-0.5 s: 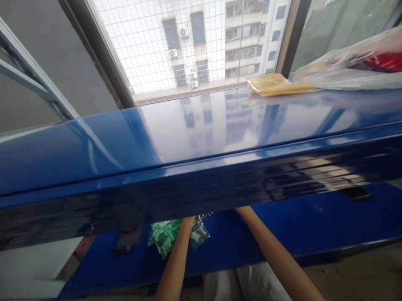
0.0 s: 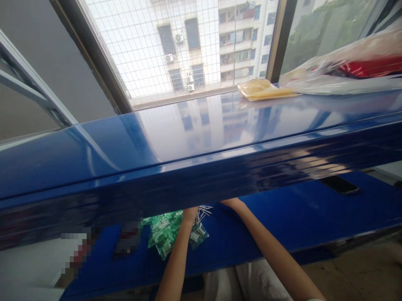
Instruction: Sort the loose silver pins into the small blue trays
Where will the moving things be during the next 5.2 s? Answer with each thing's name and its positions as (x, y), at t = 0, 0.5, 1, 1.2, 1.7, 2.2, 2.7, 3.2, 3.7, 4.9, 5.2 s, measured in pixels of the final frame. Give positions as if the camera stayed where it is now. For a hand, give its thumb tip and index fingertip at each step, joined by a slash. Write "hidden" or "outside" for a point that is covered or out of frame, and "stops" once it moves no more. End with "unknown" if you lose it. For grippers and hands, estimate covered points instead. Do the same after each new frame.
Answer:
pile of loose silver pins: (203, 212) (203, 212) (203, 212) (206, 211) (205, 213) (201, 213) (200, 214) (199, 213) (200, 213) (202, 204) (202, 210)
left hand: (200, 195)/(200, 194) (201, 195)/(202, 193) (204, 193)/(204, 195) (209, 196)/(208, 196) (208, 194)/(208, 198) (194, 193)/(197, 196) (191, 192)/(196, 196) (193, 193)/(197, 197) (199, 191)/(203, 194) (205, 199)/(206, 195) (201, 194)/(202, 192)
right hand: (211, 194)/(212, 197) (210, 189)/(211, 195) (205, 189)/(204, 191) (205, 190)/(204, 191) (206, 191)/(211, 199) (212, 188)/(213, 192) (204, 206)/(204, 198) (202, 202)/(200, 195) (203, 193)/(205, 191) (206, 192)/(206, 191) (206, 192)/(205, 190)

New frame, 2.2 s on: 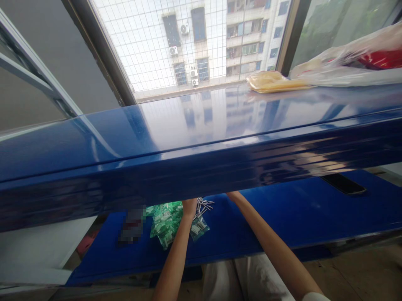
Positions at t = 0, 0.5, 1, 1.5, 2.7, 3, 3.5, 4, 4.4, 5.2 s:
pile of loose silver pins: (203, 207) (202, 208) (201, 207) (202, 206) (204, 198) (204, 203) (205, 202) (206, 200) (206, 200) (205, 204)
left hand: (196, 188)/(199, 191) (193, 187)/(198, 191) (195, 188)/(199, 191) (200, 186)/(204, 189) (206, 194)/(208, 190) (203, 190)/(204, 187) (200, 186)/(201, 187) (201, 185)/(201, 183) (198, 186)/(198, 189) (201, 186)/(200, 185)
right hand: (214, 184)/(215, 188) (205, 201)/(206, 193) (203, 197)/(202, 190) (204, 189)/(206, 187) (208, 187)/(207, 187) (208, 187)/(206, 186) (211, 183)/(211, 187) (210, 184)/(208, 183) (212, 183)/(209, 182) (208, 183)/(205, 183)

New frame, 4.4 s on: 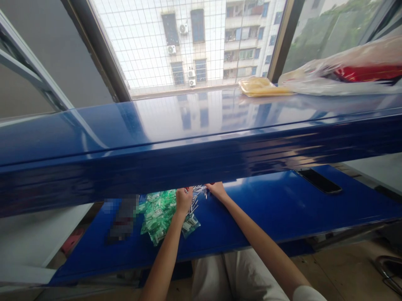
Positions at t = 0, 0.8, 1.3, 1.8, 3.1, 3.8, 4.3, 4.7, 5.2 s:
left hand: (190, 185)/(191, 188) (194, 185)/(193, 184) (194, 185)/(194, 186) (203, 194)/(202, 192) (193, 188)/(197, 183) (194, 187)/(197, 190) (195, 187)/(195, 186) (195, 187)/(196, 183) (193, 188)/(195, 188)

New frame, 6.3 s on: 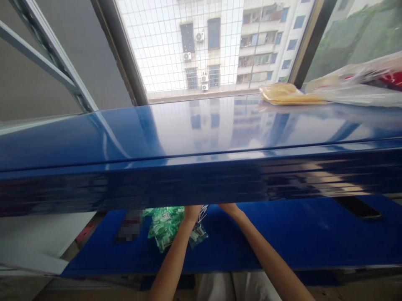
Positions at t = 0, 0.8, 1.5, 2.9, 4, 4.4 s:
pile of loose silver pins: (203, 212) (203, 211) (200, 212) (198, 213) (195, 207) (197, 208)
left hand: (203, 195)/(205, 190) (202, 192)/(201, 188) (195, 189)/(195, 186) (191, 191)/(194, 196) (210, 195)/(217, 201) (210, 194)/(216, 199)
right hand: (212, 193)/(209, 191) (217, 189)/(217, 195) (213, 194)/(214, 195) (211, 198)/(209, 191) (214, 190)/(212, 190) (215, 191)/(214, 191)

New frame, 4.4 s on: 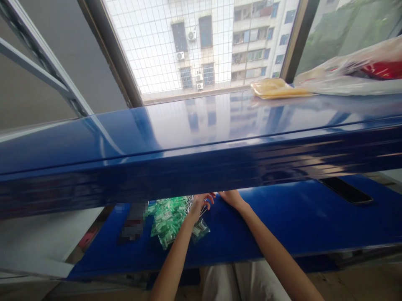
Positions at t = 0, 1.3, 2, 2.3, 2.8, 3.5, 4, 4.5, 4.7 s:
left hand: (210, 192)/(216, 196) (200, 187)/(200, 190) (205, 188)/(206, 190) (211, 193)/(211, 192) (199, 189)/(198, 186) (197, 188)/(195, 184) (197, 191)/(191, 184) (201, 192)/(203, 195) (205, 195)/(207, 201)
right hand: (215, 189)/(214, 189) (215, 185)/(219, 194) (213, 187)/(217, 191) (215, 185)/(215, 188) (221, 183)/(219, 183) (215, 188)/(214, 185) (215, 195)/(214, 193) (213, 190)/(214, 194) (213, 190)/(215, 196)

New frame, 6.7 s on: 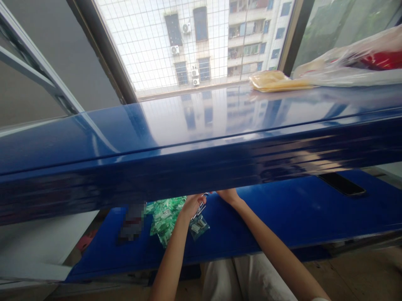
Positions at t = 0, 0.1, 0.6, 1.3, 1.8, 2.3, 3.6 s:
left hand: (207, 190)/(205, 192) (204, 188)/(205, 190) (197, 185)/(195, 189) (204, 188)/(201, 190) (201, 197)/(202, 197) (200, 193)/(198, 189) (196, 188)/(195, 184)
right hand: (211, 185)/(212, 188) (212, 184)/(212, 185) (212, 183)/(213, 183) (212, 180)/(211, 183) (211, 182)/(209, 181) (217, 181)/(214, 178) (212, 188)/(211, 187)

